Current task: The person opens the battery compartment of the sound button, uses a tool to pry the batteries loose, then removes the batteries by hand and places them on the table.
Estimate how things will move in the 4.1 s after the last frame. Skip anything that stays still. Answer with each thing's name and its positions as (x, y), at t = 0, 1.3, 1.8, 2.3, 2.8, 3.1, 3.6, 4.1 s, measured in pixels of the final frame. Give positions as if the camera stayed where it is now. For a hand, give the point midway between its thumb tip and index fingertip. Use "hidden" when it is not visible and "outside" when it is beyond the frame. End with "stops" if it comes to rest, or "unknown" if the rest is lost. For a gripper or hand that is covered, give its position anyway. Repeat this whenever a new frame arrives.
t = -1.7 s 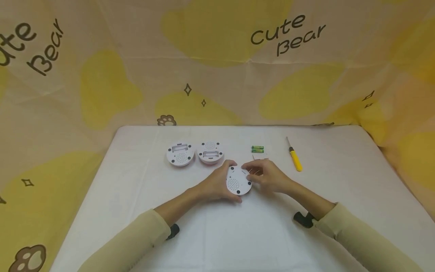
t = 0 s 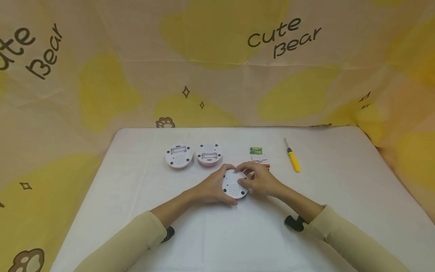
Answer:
white battery cover: (237, 176) (235, 179) (235, 180) (233, 179) (232, 178) (237, 175) (256, 179) (263, 191)
right hand: (234, 178) (234, 180) (234, 180) (234, 179) (234, 179) (240, 173) (258, 177) (265, 187)

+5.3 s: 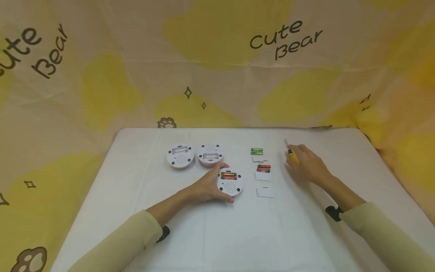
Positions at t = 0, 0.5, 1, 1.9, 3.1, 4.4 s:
yellow-handled screwdriver: (293, 156) (290, 152) (290, 151) (278, 151) (262, 163) (257, 171)
right hand: (285, 154) (284, 158) (286, 159) (273, 153) (257, 165) (250, 174)

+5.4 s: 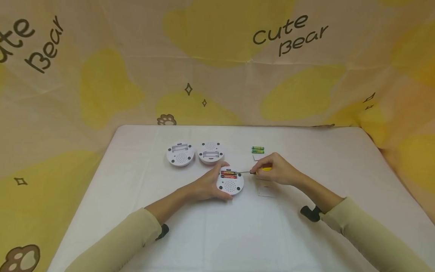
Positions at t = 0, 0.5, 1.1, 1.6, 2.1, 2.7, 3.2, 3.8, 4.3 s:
yellow-handled screwdriver: (259, 171) (259, 171) (260, 171) (260, 170) (263, 170) (265, 173) (265, 172) (265, 173) (260, 183)
right hand: (252, 173) (253, 173) (254, 172) (255, 172) (258, 172) (259, 173) (258, 173) (258, 174) (253, 185)

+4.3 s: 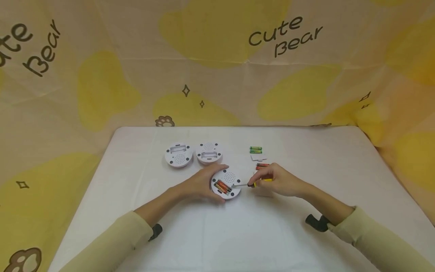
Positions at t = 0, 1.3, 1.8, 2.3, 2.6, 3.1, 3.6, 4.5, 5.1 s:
right hand: (250, 185) (256, 186) (255, 186) (256, 186) (255, 186) (255, 185) (256, 186) stops

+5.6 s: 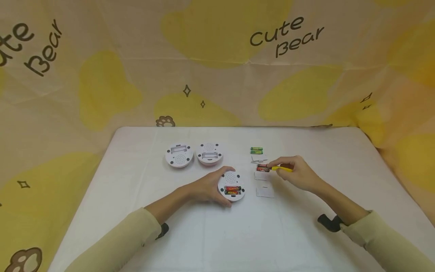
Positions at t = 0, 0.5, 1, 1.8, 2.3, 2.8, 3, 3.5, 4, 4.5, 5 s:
yellow-handled screwdriver: (276, 168) (295, 154) (300, 152) (297, 154) (299, 158) stops
red and orange battery: (232, 189) (232, 189) (232, 189) (232, 189) (232, 189) (232, 189) (232, 189) (232, 187) (233, 188) (242, 183) (261, 181)
right hand: (270, 169) (290, 156) (295, 153) (293, 158) (286, 152) (244, 177) (237, 182) (231, 188) (232, 188) (243, 180) (260, 180)

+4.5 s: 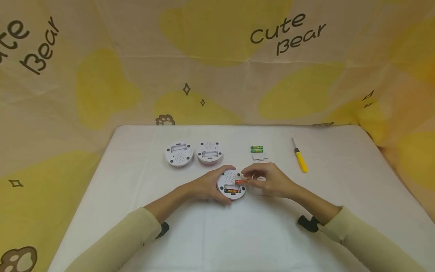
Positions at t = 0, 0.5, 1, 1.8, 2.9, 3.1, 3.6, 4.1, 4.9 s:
red and orange battery: (242, 182) (261, 180) (266, 183) (269, 186) stops
red and orange battery: (232, 190) (232, 190) (232, 190) (232, 190) (231, 190) (231, 190) (232, 190) (253, 177) (266, 181)
right hand: (243, 180) (260, 179) (265, 181) (255, 178) (227, 192) (227, 192) (228, 192) (250, 179) (261, 181)

